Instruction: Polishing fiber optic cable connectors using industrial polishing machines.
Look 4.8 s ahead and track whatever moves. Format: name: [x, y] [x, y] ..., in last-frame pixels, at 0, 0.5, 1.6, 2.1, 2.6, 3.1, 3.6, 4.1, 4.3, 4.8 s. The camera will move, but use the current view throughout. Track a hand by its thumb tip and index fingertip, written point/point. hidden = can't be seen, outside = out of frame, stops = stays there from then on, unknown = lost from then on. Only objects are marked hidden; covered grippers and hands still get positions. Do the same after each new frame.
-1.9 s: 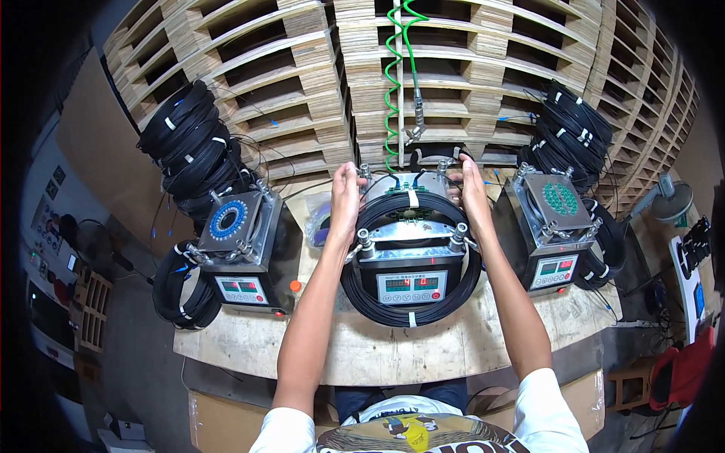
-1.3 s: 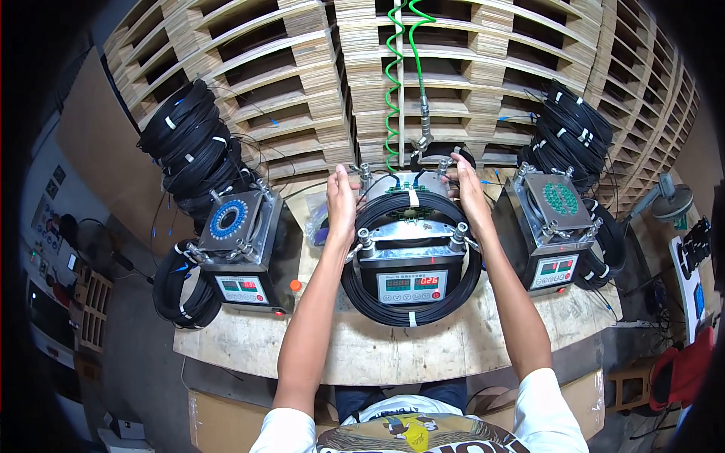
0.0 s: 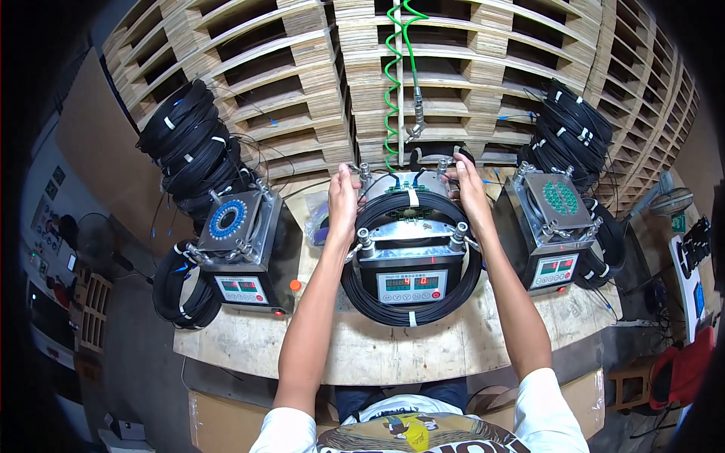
right hand: [462, 162]/[455, 153] [464, 164]/[457, 158] [458, 164]/[454, 157] [454, 165]/[453, 154] [466, 164]/[465, 155] [462, 164]/[460, 154] [467, 161]/[462, 159] [467, 164]/[457, 169] [461, 155]/[455, 166] [447, 154]/[446, 167]

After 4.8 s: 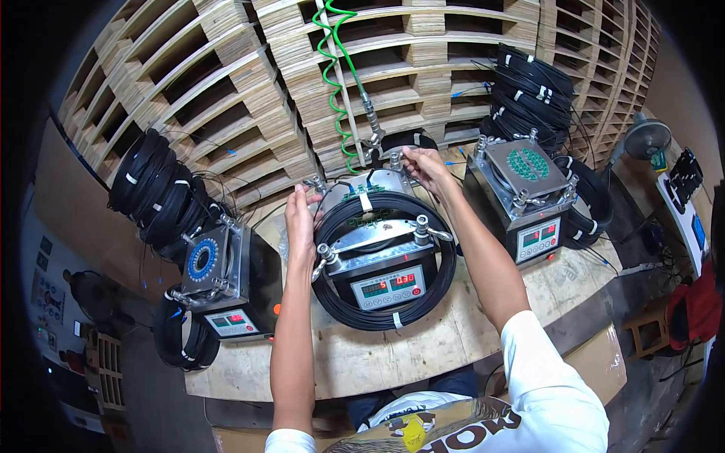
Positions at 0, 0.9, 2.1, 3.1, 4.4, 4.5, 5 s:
left hand: [297, 186]/[309, 188] [303, 188]/[308, 190] [310, 174]/[318, 172] [310, 210]/[313, 202] [363, 259]/[352, 261] [362, 252]/[347, 256] [338, 254]/[305, 228]
right hand: [403, 145]/[405, 158] [390, 153]/[398, 157] [409, 165]/[406, 160] [412, 168]/[416, 151] [440, 226]/[448, 228] [439, 228]/[446, 227] [437, 233]/[451, 217]

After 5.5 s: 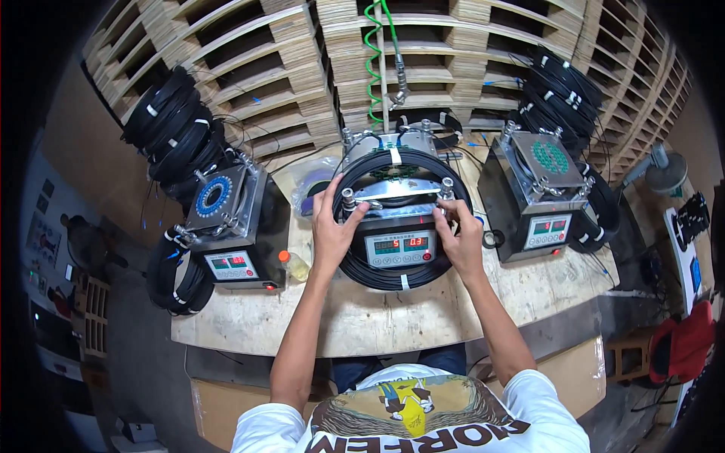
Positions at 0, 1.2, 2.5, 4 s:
left hand: [368, 206]/[340, 176] [357, 201]/[341, 179] [383, 135]/[378, 129] [377, 163]/[385, 146]
right hand: [432, 215]/[441, 204] [404, 149]/[401, 144] [410, 146]/[413, 138] [414, 149]/[409, 144]

